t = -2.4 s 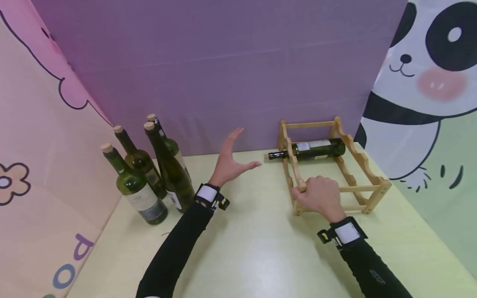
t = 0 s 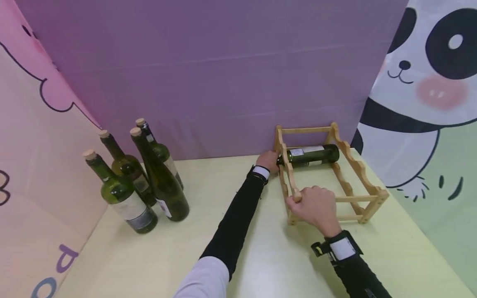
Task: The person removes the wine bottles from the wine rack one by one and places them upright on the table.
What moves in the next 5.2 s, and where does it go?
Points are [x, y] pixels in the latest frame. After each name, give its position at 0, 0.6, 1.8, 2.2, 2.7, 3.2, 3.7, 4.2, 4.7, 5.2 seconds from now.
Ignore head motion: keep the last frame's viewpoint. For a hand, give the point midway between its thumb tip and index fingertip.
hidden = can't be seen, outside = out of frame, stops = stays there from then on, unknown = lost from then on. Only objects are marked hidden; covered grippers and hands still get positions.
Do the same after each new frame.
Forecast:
green wine bottle with white labels: [305, 156] [304, 156] [288, 152] [277, 152] [270, 153] [260, 155] [253, 157] [247, 162] [243, 165] [242, 169]
left hand: [278, 164] [277, 163] [260, 160] [251, 161] [244, 164] [234, 166] [228, 168] [222, 175] [218, 178] [213, 184]

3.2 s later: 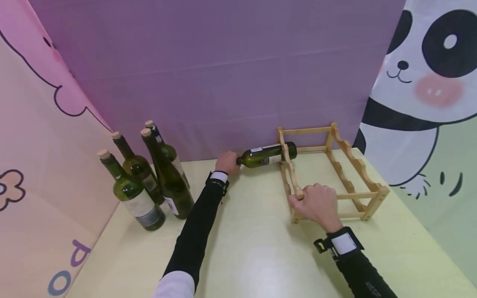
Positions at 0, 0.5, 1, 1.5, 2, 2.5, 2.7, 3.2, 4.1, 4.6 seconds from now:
green wine bottle with white labels: [263, 156] [257, 157] [251, 162] [247, 165] [246, 169] [244, 174] [244, 176] [239, 182] [241, 194] [246, 198]
left hand: [238, 166] [232, 168] [226, 175] [222, 177] [218, 183] [212, 187] [210, 190] [204, 195] [202, 203] [210, 208]
right hand: [301, 200] [301, 200] [301, 200] [301, 200] [301, 200] [299, 195] [296, 191] [285, 185] [246, 191] [254, 196]

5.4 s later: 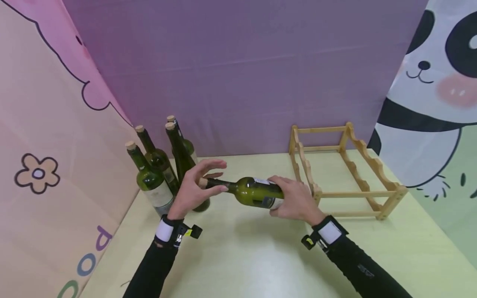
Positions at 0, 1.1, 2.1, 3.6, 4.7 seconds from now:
green wine bottle with white labels: [256, 192] [261, 186] [258, 183] [223, 145] [219, 150]
left hand: [226, 175] [270, 167] [271, 169] [229, 126] [223, 134]
right hand: [269, 197] [257, 206] [264, 193] [315, 197] [316, 196]

